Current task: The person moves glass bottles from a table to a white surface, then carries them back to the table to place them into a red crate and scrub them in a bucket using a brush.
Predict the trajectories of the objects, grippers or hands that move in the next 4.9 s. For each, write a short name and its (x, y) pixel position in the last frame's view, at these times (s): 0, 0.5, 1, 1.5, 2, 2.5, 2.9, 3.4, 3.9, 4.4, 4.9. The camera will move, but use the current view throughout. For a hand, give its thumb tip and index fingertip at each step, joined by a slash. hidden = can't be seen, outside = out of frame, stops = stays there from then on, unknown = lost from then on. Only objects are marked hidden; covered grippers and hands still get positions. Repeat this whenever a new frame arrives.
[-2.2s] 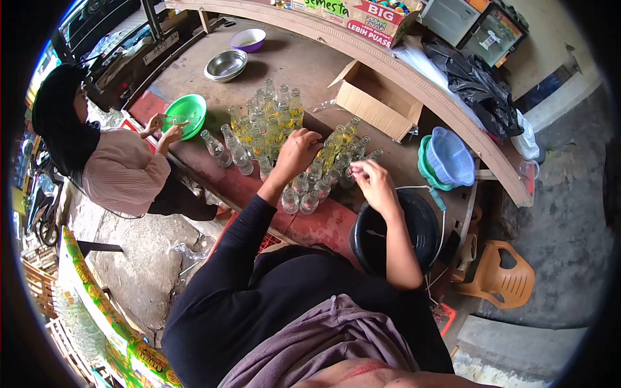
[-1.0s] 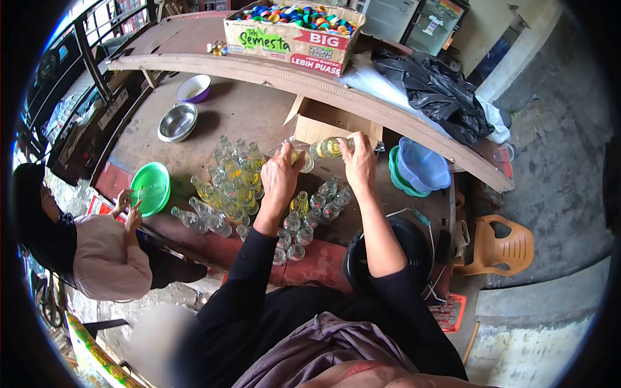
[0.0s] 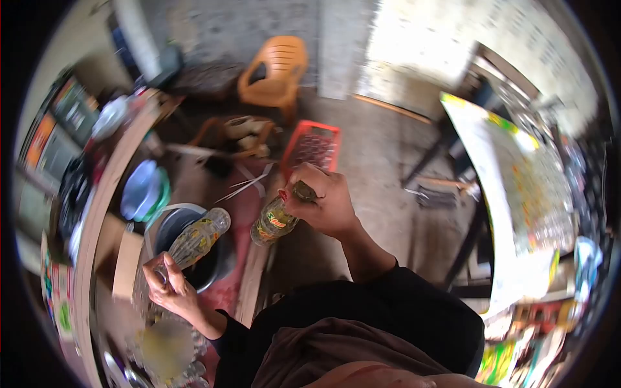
glass bottle with yellow label: (194, 242) (408, 203) (440, 140) (492, 116) (521, 137) (523, 150) (524, 149) hidden hidden hidden hidden
glass bottle with yellow label: (278, 218) (475, 213) (493, 158) (527, 125) (534, 138) (535, 147) (536, 147) hidden hidden hidden hidden
left hand: (162, 252)/(160, 256) (403, 181)/(397, 180) (443, 124)/(437, 122) (497, 106)/(491, 102) (530, 134)/(524, 128) (537, 148)/(531, 142) (537, 149)/(532, 140) (495, 136)/(492, 131) (399, 146)/(392, 146) (355, 222)/(349, 226) (287, 268)/(281, 268)
right hand: (286, 195)/(296, 184) (483, 201)/(488, 206) (506, 153)/(509, 160) (540, 113)/(546, 117) (537, 130)/(543, 133) (536, 143)/(539, 145) (544, 134)/(547, 130) (524, 95)/(522, 85) (440, 110)/(435, 102) (386, 166)/(376, 164) (331, 222)/(318, 219)

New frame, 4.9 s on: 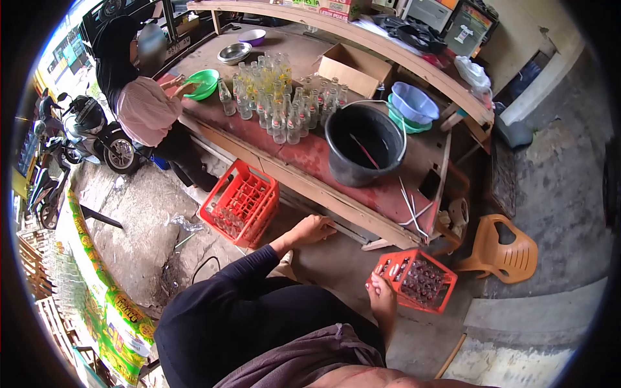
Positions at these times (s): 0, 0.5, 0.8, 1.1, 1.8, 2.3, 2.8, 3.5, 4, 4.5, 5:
left hand: (334, 229)/(333, 224) (311, 159)/(312, 154) (295, 125)/(296, 120) (264, 92)/(263, 89) (281, 57)/(278, 51) (289, 67)/(284, 50) (278, 57)/(273, 50) (262, 72)/(257, 69) (276, 55)/(273, 49) (327, 69)/(324, 67) (280, 61)/(278, 59)
right hand: (369, 282)/(374, 271) (354, 213)/(355, 203) (366, 162)/(362, 153) (350, 124)/(344, 116) (333, 108)/(329, 102) (325, 104)/(322, 99) (312, 74)/(312, 67) (299, 84)/(306, 80) (301, 73)/(311, 64) (286, 133)/(286, 133) (301, 130)/(299, 127)

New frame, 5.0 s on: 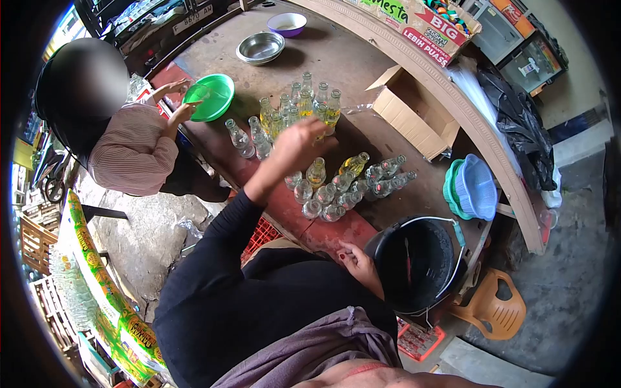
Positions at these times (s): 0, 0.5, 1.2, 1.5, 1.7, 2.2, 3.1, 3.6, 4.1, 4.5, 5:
glass bottle with yellow label: hidden hidden (297, 142) (298, 144) (299, 145) (299, 145) (287, 150) (415, 325) outside outside outside
glass bottle with yellow label: (353, 165) (353, 165) (348, 167) (348, 167) (348, 166) (348, 167) (398, 191) (387, 344) outside outside outside
left hand: (331, 139)/(327, 131) (303, 140)/(298, 125) (298, 136)/(292, 127) (299, 136)/(290, 130) (302, 136)/(291, 131) (303, 136)/(290, 133) (285, 134)/(271, 137) (410, 314)/(400, 306) outside outside outside
right hand: (342, 253)/(341, 241) (357, 212)/(356, 196) (354, 157)/(362, 147) (353, 156)/(363, 152) (352, 156)/(362, 153) (352, 153)/(363, 152) (453, 207)/(453, 207) (415, 382)/(418, 384) outside outside outside

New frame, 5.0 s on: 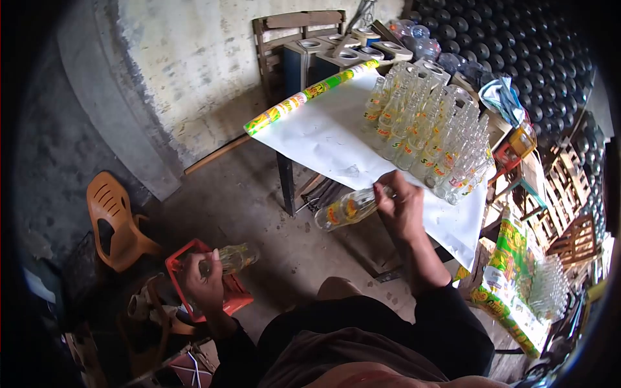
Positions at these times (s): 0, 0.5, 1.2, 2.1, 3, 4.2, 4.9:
glass bottle with yellow label: (232, 259) (318, 133) (350, 90) (379, 70) hidden hidden hidden
glass bottle with yellow label: (348, 209) (386, 144) (369, 118) stops
left hand: (212, 248)/(207, 256) (313, 120)/(302, 122) (357, 81)/(345, 82) (392, 61)/(386, 60) (380, 40)/(372, 33) outside outside
right hand: (371, 184)/(382, 182) (401, 114)/(409, 115) (366, 91)/(379, 91) (406, 202)/(418, 197) (305, 332)/(311, 339) outside unknown

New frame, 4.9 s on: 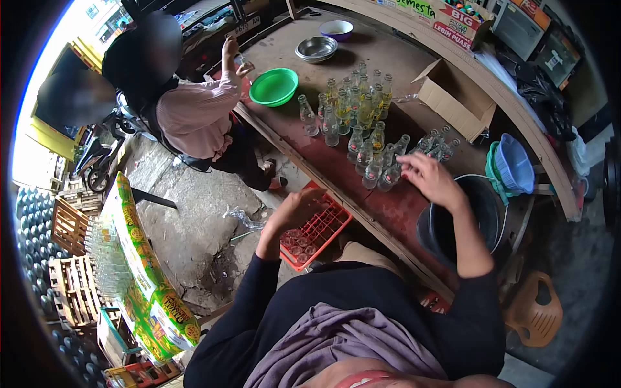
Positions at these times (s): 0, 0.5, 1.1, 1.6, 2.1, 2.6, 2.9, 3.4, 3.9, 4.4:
glass bottle with yellow label: hidden (371, 107) (370, 113) (359, 91) (271, 300) outside outside outside hidden outside
glass bottle with yellow label: hidden (381, 94) (383, 99) (396, 69) (299, 281) outside outside outside outside outside
left hand: (323, 206)/(326, 189) (371, 102)/(369, 90) (375, 106)/(364, 102) (354, 90)/(339, 89) (269, 291)/(253, 297) outside outside unknown
right hand: (408, 172)/(402, 159) (383, 87)/(380, 79) (382, 99)/(384, 90) (417, 62)/(420, 56) (317, 210)/(323, 192) outside outside outside outside outside

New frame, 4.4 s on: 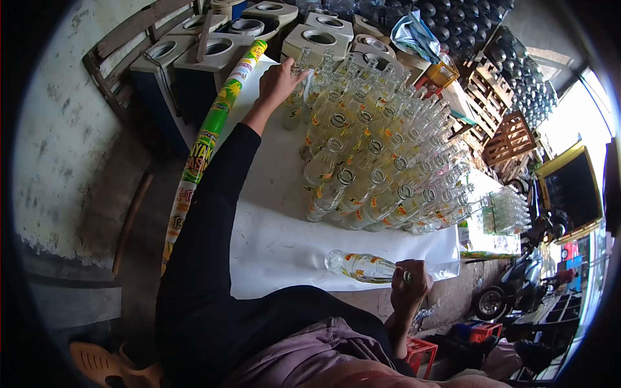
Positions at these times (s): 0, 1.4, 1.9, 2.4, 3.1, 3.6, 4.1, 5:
glass bottle with yellow label: (363, 267) (298, 108) hidden hidden hidden hidden hidden hidden
left hand: (308, 70)/(291, 65) (303, 67)/(303, 64) (290, 73)/(287, 63) (297, 96)/(287, 81) (455, 370)/(466, 364) (467, 373)/(475, 368) outside outside
right hand: (392, 264)/(400, 264) (297, 88)/(302, 76) (454, 141)/(471, 132) (349, 381)/(352, 385) outside outside outside outside

